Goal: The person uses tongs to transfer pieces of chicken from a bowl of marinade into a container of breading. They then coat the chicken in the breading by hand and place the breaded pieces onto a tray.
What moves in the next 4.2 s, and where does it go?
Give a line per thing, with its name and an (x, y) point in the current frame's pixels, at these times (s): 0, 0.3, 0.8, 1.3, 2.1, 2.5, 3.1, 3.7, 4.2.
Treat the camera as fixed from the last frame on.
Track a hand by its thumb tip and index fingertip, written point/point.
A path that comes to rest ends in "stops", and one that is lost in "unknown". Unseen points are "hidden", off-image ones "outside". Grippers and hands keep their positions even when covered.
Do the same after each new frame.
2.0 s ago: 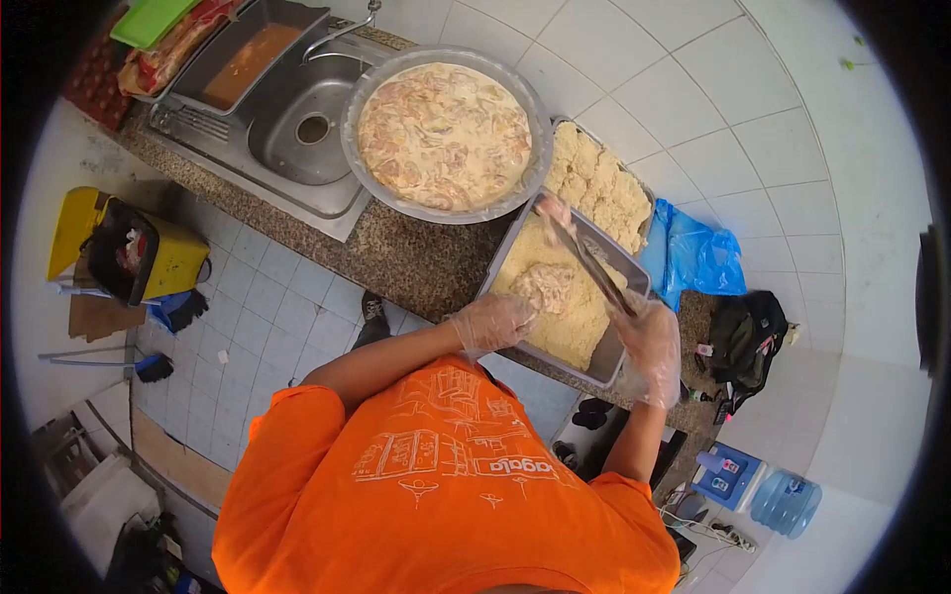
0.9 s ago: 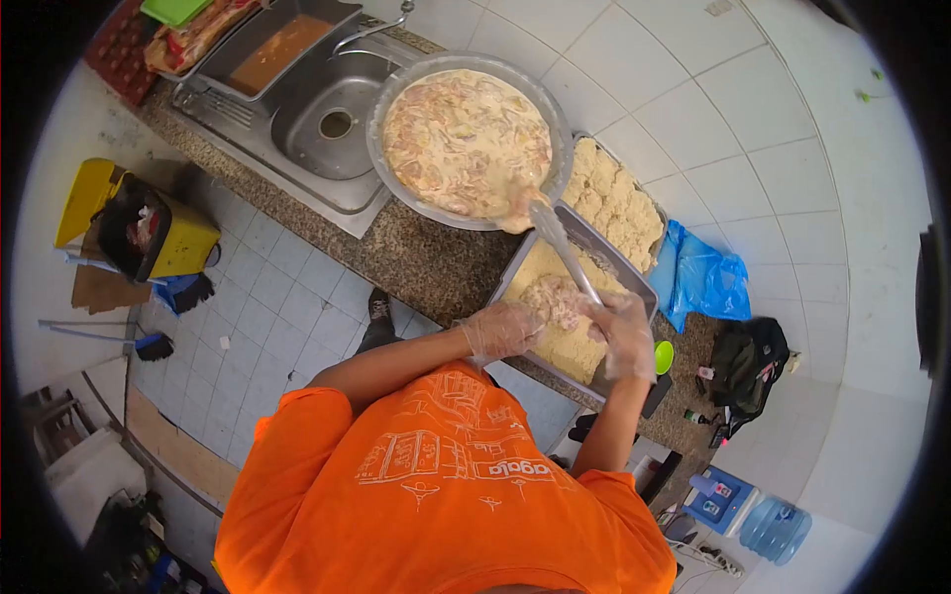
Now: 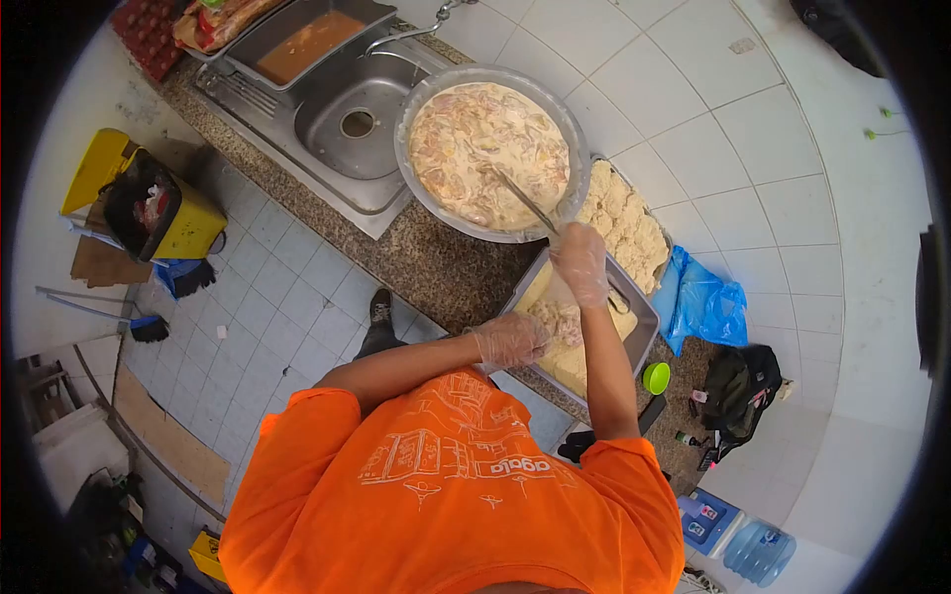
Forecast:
metal tongs: (526, 200) (569, 248) (626, 303) (517, 203) (545, 235) (572, 261) (550, 232) (604, 312) (534, 226)
right hand: (559, 233)/(563, 235) (585, 293)/(585, 289) (636, 342)/(644, 337) (558, 230)/(557, 225) (567, 277)/(574, 279) (598, 277)/(602, 264) (567, 275)/(572, 282) (621, 344)/(632, 334) (572, 229)/(576, 228)

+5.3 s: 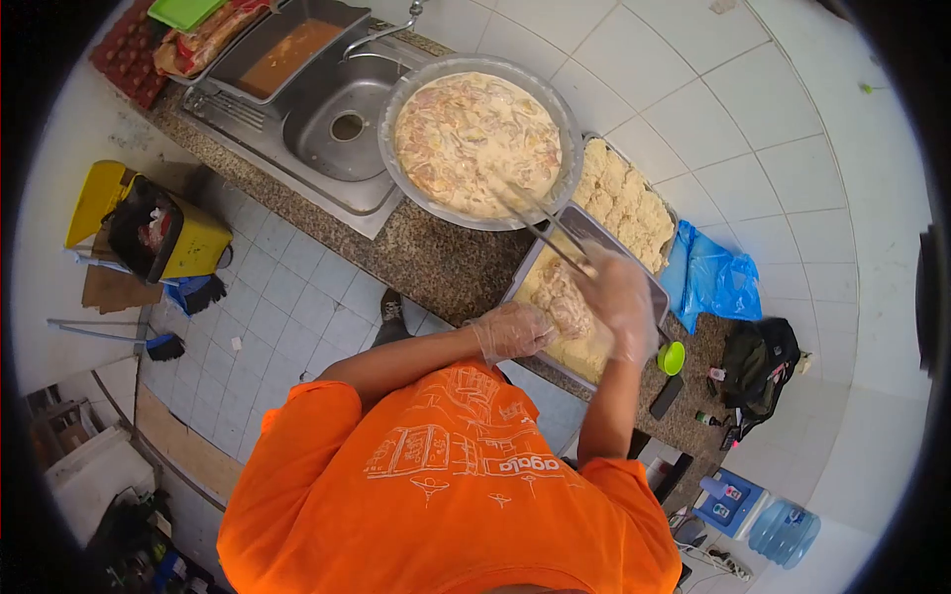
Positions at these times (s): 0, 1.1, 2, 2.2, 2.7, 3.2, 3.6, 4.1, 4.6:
metal tongs: (544, 226) (619, 307) (537, 225) (610, 304) (517, 202) (484, 157) (618, 297) (525, 190) (478, 184)
marinated chicken piece: hidden hidden (500, 168) (586, 246) hidden hidden hidden hidden hidden
right hand: (577, 267)/(590, 256) (630, 346)/(640, 334) (561, 277)/(560, 273) (615, 355)/(614, 345) (552, 249)/(562, 242) (516, 194)/(518, 190) (628, 340)/(627, 333) (561, 238)/(569, 221) (514, 212)/(522, 217)

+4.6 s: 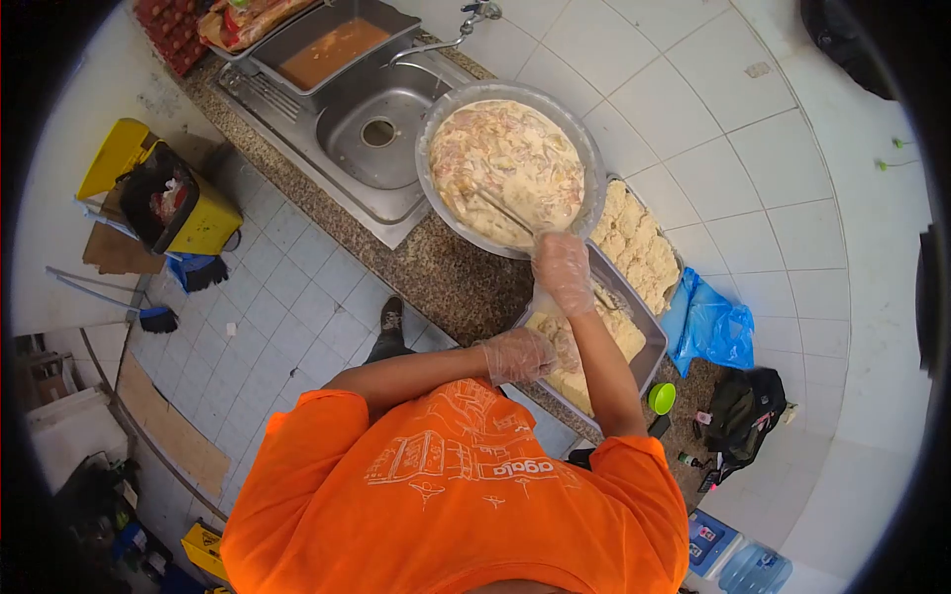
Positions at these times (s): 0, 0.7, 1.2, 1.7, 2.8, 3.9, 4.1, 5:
metal tongs: (508, 212) (626, 365) (545, 234) (539, 214) (518, 188) (638, 338) (571, 217) (639, 313)
right hand: (539, 244)/(546, 250) (619, 404)/(619, 398) (571, 282)/(578, 282) (558, 257)/(565, 259) (539, 216)/(540, 218) (633, 368)/(644, 368) (591, 262)/(596, 261) (631, 357)/(629, 352)

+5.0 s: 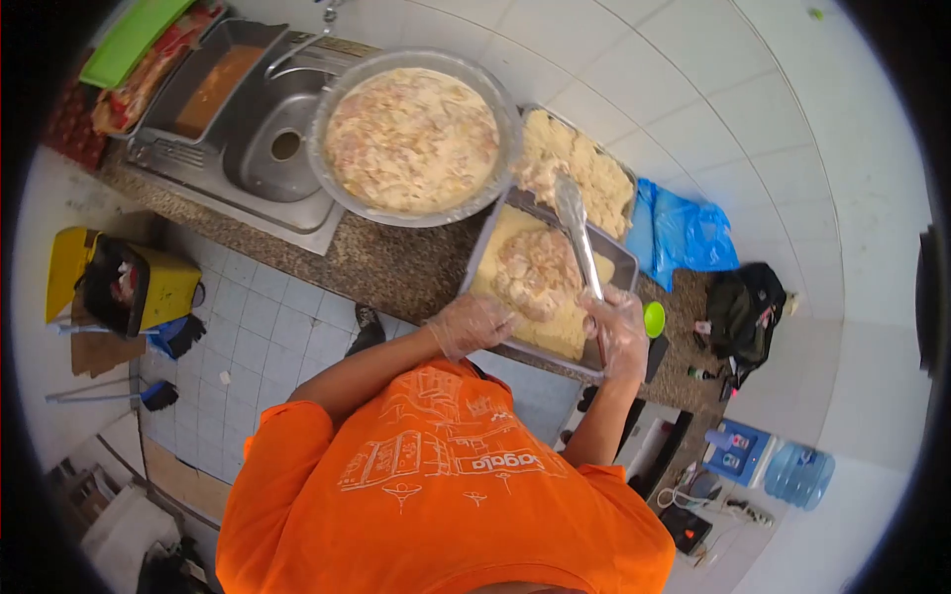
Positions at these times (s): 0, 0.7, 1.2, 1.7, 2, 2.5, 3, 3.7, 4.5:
metal tongs: (581, 245) (465, 159) (465, 140) (592, 287) (587, 273) (406, 137) (513, 204) (489, 215) (431, 173)
right hand: (584, 296)/(583, 289) (499, 200)/(505, 190) (499, 164)/(505, 168) (598, 326)/(597, 319) (593, 315)/(606, 306) (437, 154)/(439, 155) (538, 251)/(538, 247) (522, 246)/(532, 238) (464, 184)/(472, 185)

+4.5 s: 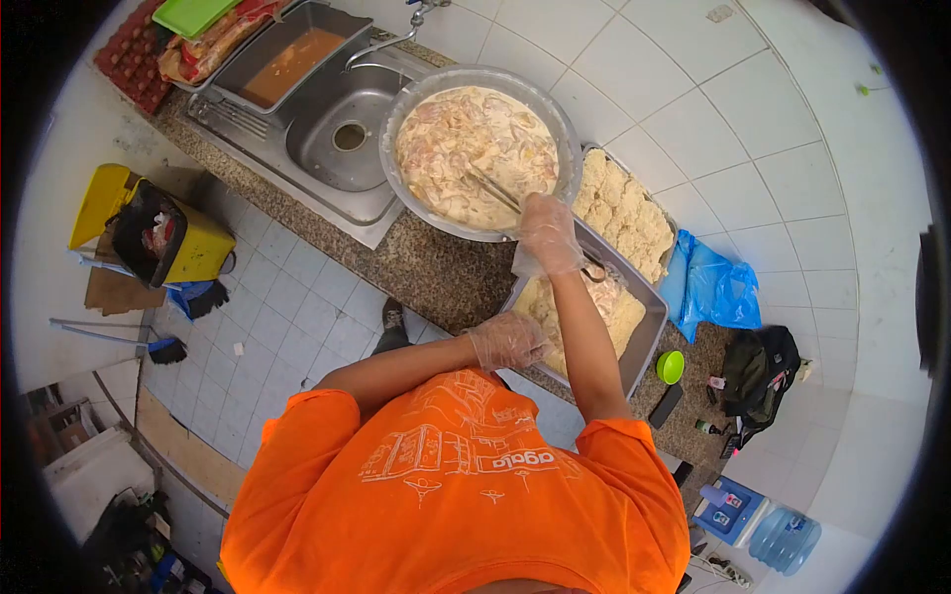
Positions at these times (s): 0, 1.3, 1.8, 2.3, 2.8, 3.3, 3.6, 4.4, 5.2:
metal tongs: (498, 192) (515, 185) (524, 198) (618, 342) (479, 163) (510, 155) (523, 175) (564, 181) (511, 161)
right hand: (527, 208)/(533, 210) (550, 217)/(549, 216) (548, 231)/(554, 234) (625, 379)/(635, 373) (518, 190)/(516, 190) (533, 200)/(535, 198) (558, 209)/(561, 208) (586, 235)/(592, 233) (548, 198)/(555, 194)

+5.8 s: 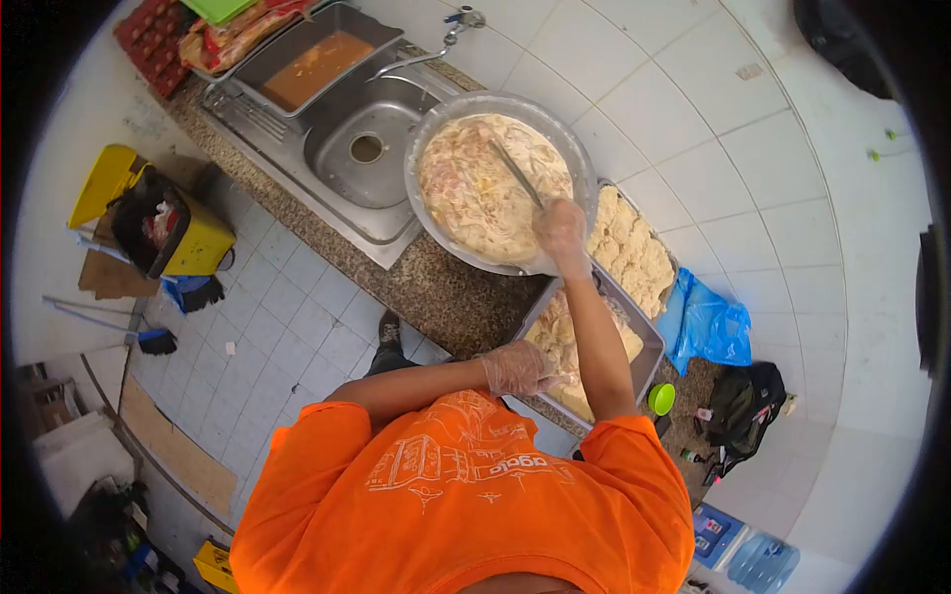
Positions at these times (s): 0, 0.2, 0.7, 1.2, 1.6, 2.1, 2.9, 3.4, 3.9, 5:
metal tongs: (519, 175) (589, 226) (635, 355) (510, 156) (551, 186) (621, 371) (524, 205) (630, 320) (577, 275) (618, 362)
marinated chicken piece: (487, 138) (560, 166) hidden hidden hidden hidden hidden hidden hidden hidden
marinated chicken piece: hidden hidden hidden hidden hidden hidden (491, 171) (603, 265) hidden hidden
right hand: (540, 208)/(546, 207) (605, 273)/(608, 265) (653, 388)/(665, 375) (533, 176)/(533, 178) (570, 245)/(568, 231) (629, 404)/(642, 394) (552, 242)/(559, 245) (629, 365)/(631, 362) (597, 313)/(607, 307) (613, 400)/(613, 396)

